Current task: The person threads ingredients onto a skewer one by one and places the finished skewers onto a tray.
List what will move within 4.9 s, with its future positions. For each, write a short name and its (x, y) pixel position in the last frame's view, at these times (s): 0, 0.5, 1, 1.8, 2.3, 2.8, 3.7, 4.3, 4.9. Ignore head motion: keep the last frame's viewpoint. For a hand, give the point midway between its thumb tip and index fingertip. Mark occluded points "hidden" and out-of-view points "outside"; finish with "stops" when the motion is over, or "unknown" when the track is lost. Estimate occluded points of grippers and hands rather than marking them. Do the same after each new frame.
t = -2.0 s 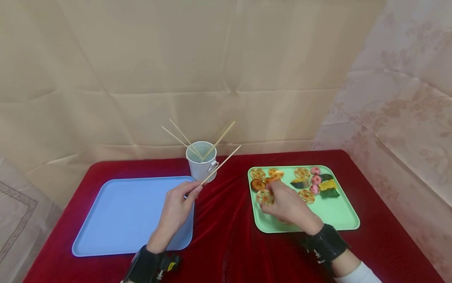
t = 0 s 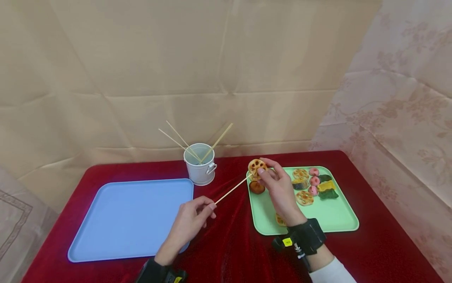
bamboo skewer: (227, 194) (231, 191) (233, 184) (223, 187) (219, 190) (218, 192) (217, 192) (219, 193) (226, 201)
lotus root slice: (257, 168) (243, 175) (231, 186) (222, 190) (218, 193) (217, 195) (215, 196) (217, 197) (223, 204)
brown mushroom cap: (256, 187) (256, 187) (256, 187) (256, 187) (256, 187) (256, 186) (258, 175) (254, 172) (254, 170)
left hand: (216, 207) (223, 205) (226, 201) (218, 201) (215, 203) (214, 205) (213, 206) (214, 208) (219, 214)
right hand: (261, 163) (250, 172) (237, 181) (254, 178) (259, 183) (258, 190) (253, 171) (257, 164) (257, 164)

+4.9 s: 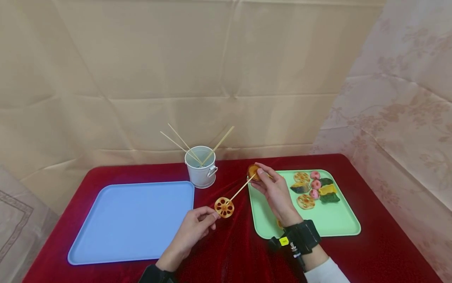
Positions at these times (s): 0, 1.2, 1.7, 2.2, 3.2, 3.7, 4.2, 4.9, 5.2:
bamboo skewer: (227, 204) (227, 203) (226, 203) (226, 203) (225, 202) (219, 198) stops
lotus root slice: (224, 207) (225, 207) (223, 206) (223, 206) (221, 204) (214, 202) stops
brown mushroom cap: (255, 173) (249, 176) (239, 185) (234, 191) (234, 193) (228, 190) stops
left hand: (220, 217) (221, 217) (219, 217) (219, 217) (216, 213) (209, 210) stops
right hand: (258, 167) (252, 172) (242, 182) (235, 187) (236, 186) (256, 169) (259, 176) (258, 181) (256, 179)

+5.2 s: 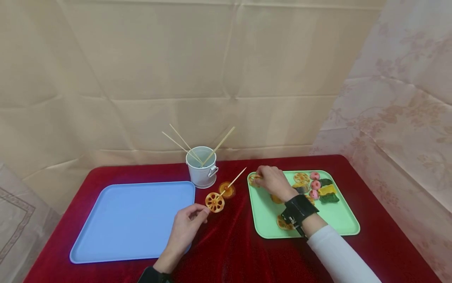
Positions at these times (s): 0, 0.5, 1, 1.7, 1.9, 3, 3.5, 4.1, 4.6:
bamboo skewer: (218, 198) (219, 199) (222, 200) (220, 197) (221, 197) (221, 196) (219, 196) (208, 194) (165, 194)
lotus root slice: (215, 202) (216, 203) (218, 206) (218, 205) (218, 206) (217, 205) (215, 204) (202, 202) (161, 201)
brown mushroom cap: (227, 189) (228, 191) (231, 194) (230, 193) (230, 194) (229, 193) (227, 194) (215, 192) (175, 189)
lotus root slice: (255, 180) (255, 177) (257, 172) (253, 172) (251, 173) (241, 183) (239, 184) (227, 180) (186, 175)
left hand: (211, 210) (212, 210) (213, 214) (213, 213) (213, 213) (211, 214) (208, 211) (194, 209) (155, 209)
right hand: (256, 179) (255, 174) (260, 170) (257, 170) (255, 171) (243, 180) (242, 181) (244, 177) (250, 180)

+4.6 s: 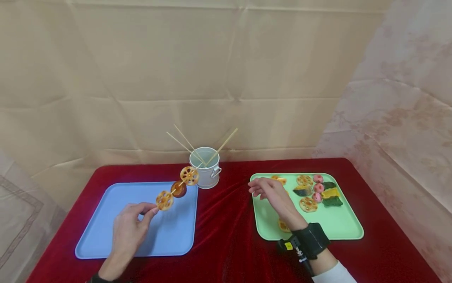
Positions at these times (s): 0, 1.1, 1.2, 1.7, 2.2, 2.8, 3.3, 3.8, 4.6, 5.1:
bamboo skewer: (170, 195) (110, 211) (109, 210) (109, 212) (106, 216) stops
lotus root slice: (165, 200) (106, 216) stops
brown mushroom cap: (179, 189) (115, 202) stops
lotus root slice: (189, 175) (121, 188) stops
bamboo skewer: (186, 148) (186, 148) (186, 148) (186, 148) (186, 148) (186, 148) (186, 148) (183, 149) (205, 163) (232, 183)
left hand: (158, 208) (98, 228) (99, 228) (101, 235) (125, 196) (173, 146) (178, 140) (171, 142) (207, 176) (227, 201)
right hand: (252, 182) (244, 189) (244, 189) (245, 190) (250, 191) (251, 195) (251, 196) (250, 196) (244, 191) (241, 175)

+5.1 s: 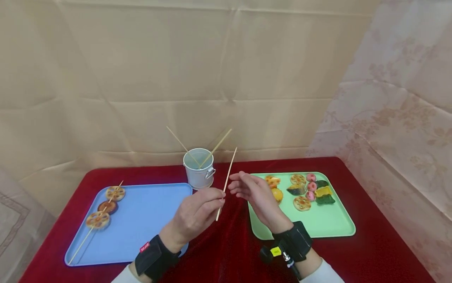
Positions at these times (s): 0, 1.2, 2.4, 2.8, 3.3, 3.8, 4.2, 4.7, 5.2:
bamboo skewer: (227, 183) (238, 188) (218, 190) (214, 192) (211, 192) (210, 191) (211, 189) (216, 191) (220, 195)
lotus root slice: (280, 226) (280, 226) (280, 226) (281, 223) (282, 224) (280, 225) (274, 204) (262, 182) (257, 175)
left hand: (222, 202) (220, 199) (212, 204) (208, 206) (205, 206) (204, 205) (206, 202) (206, 204) (208, 210)
right hand: (235, 176) (241, 179) (275, 204) (283, 222) (282, 225) (280, 222) (274, 201) (265, 179) (262, 172)

